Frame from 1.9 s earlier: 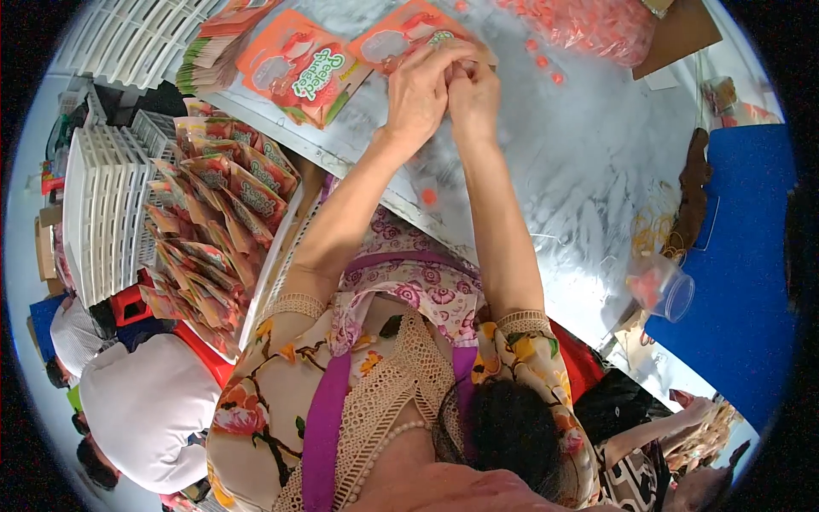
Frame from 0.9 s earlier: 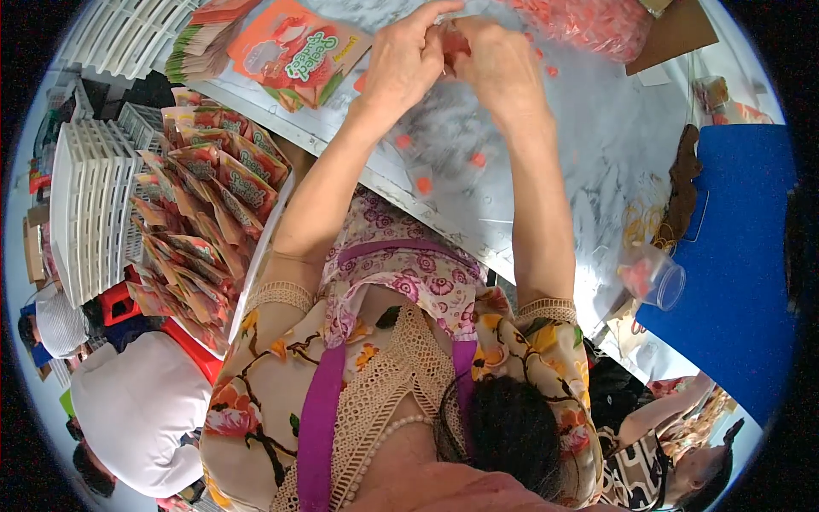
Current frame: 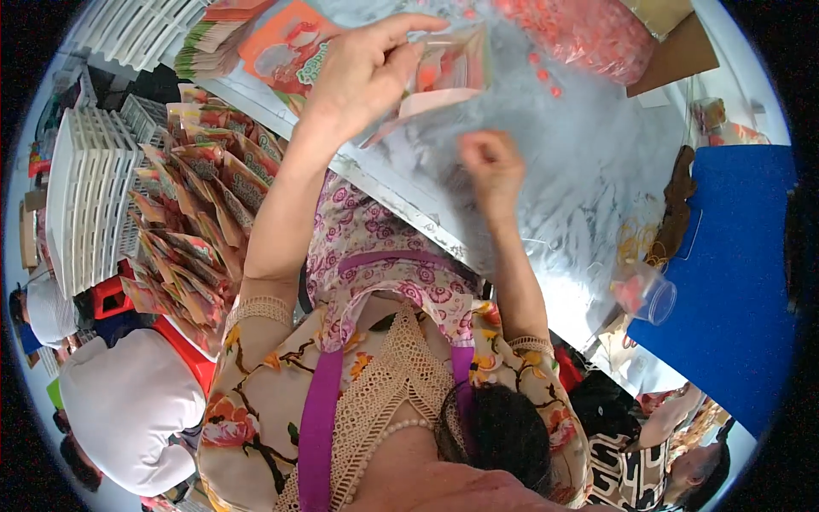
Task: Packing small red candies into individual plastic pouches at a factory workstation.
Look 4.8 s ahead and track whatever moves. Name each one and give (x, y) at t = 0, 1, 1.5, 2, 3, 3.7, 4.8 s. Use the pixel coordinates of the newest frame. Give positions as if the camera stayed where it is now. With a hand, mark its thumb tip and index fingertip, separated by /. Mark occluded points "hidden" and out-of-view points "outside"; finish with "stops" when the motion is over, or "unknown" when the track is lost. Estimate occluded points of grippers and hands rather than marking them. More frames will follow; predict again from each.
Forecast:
orange printed candy pouch: (433, 77) (424, 52) (454, 92) (423, 98) (372, 119) (293, 131) (224, 138)
left hand: (418, 50)/(439, 27) (422, 35)/(429, 12) (428, 51)/(427, 51) (397, 50)/(396, 60) (370, 94)/(369, 86) (246, 112)/(249, 88) (214, 165)/(214, 161)
right hand: (470, 143)/(472, 142) (521, 61)/(532, 41) (494, 91)/(490, 87) (478, 80)/(478, 89) (396, 84)/(412, 77) (326, 87)/(326, 72) (229, 128)/(229, 132)

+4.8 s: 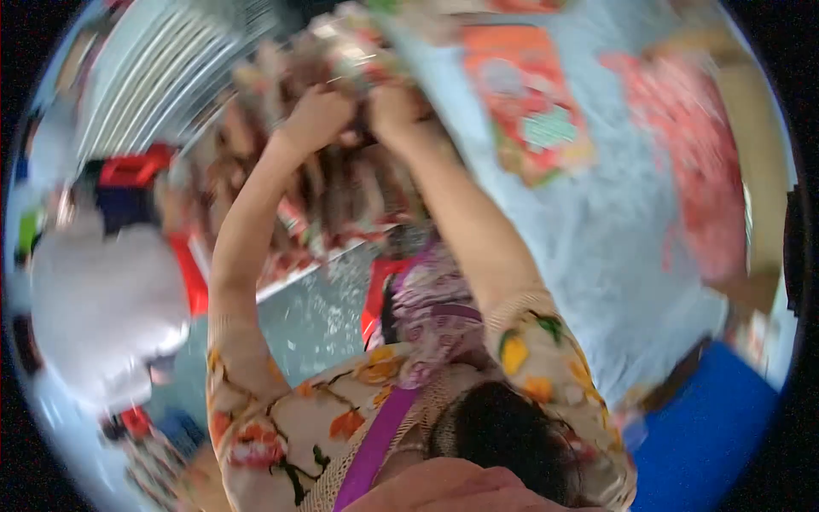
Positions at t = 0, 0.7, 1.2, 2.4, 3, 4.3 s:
handful of wrapped red candies: hidden hidden (619, 253) (602, 319) (592, 311) (593, 322)
left hand: (332, 126)/(334, 120) (383, 124)/(399, 102) (561, 243)/(581, 230) (575, 311)/(597, 295) (574, 313)/(598, 293) (592, 165)/(611, 165)
right hand: (369, 95)/(364, 98) (670, 169)/(682, 166) (640, 238)/(636, 226) (624, 331)/(626, 321) (611, 317)/(618, 303) (634, 302)/(644, 286)

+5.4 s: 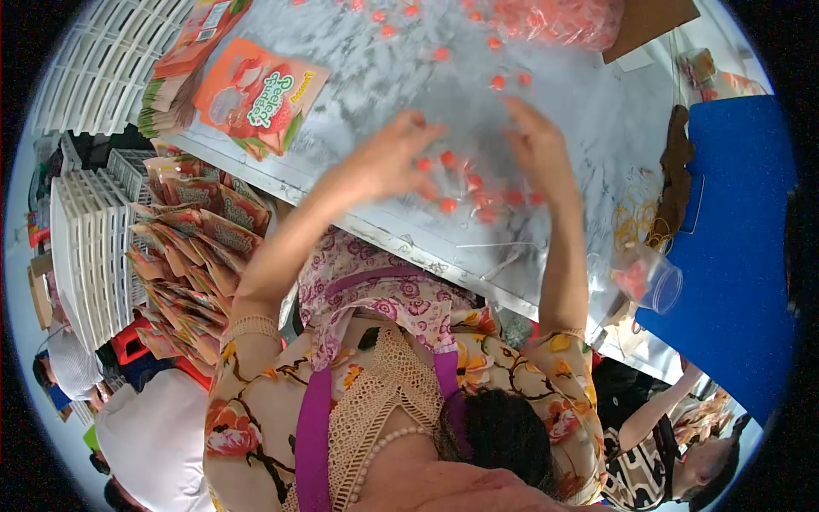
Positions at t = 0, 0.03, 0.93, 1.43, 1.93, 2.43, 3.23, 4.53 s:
handful of wrapped red candies: (473, 187) (471, 189) (471, 189) (471, 189) (471, 189) (452, 168) (459, 164) (465, 165)
left hand: (424, 172)/(437, 126) (420, 150)/(429, 103) (381, 47)/(404, 9) (408, 83)/(430, 43) (401, 89)/(440, 52) (396, 149)/(424, 103) (459, 126)/(451, 104) (293, 121)/(288, 98)
right hand: (510, 133)/(506, 99) (516, 121)/(515, 87) (478, 80)/(482, 30) (461, 105)/(455, 59) (457, 110)/(454, 64) (498, 199)/(528, 140) (438, 197)/(459, 127) (461, 165)/(463, 146)

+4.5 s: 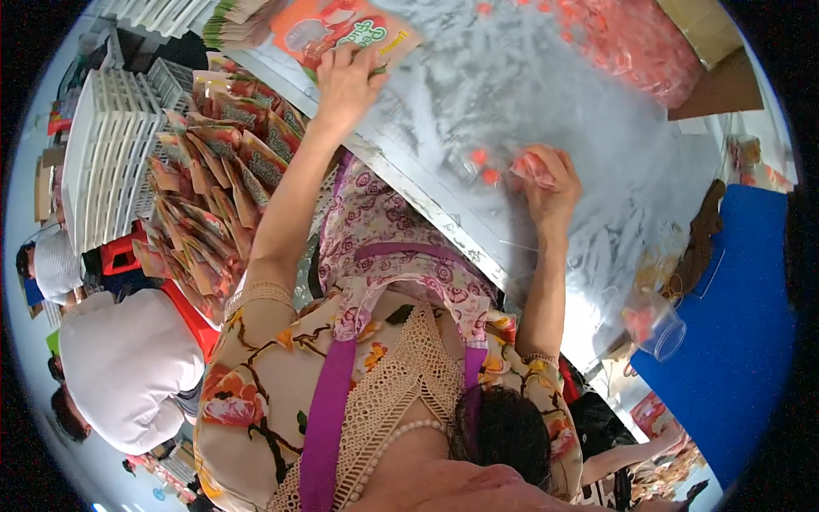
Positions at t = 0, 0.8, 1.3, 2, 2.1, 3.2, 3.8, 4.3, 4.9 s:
orange printed candy pouch: (346, 33) (350, 33) (395, 49) (419, 64) (434, 69) (432, 80) (457, 97) (483, 122) (490, 124)
handful of wrapped red candies: (530, 169) (524, 178) (542, 182) (542, 182) (542, 182) (539, 181) (584, 182) (561, 149) (543, 151)
left hand: (374, 73)/(377, 50) (378, 73)/(371, 68) (411, 94)/(395, 93) (371, 65)/(397, 48) (389, 69)/(420, 57) (410, 72)/(435, 56) (457, 104)/(488, 83) (510, 128)/(526, 111) (524, 120)/(534, 112)
right hand: (523, 168)/(531, 151) (537, 188)/(548, 150) (432, 108)/(420, 89) (427, 136)/(418, 123) (441, 138)/(432, 119) (524, 161)/(538, 144) (597, 160)/(598, 150) (593, 135)/(588, 126) (553, 143)/(555, 131)

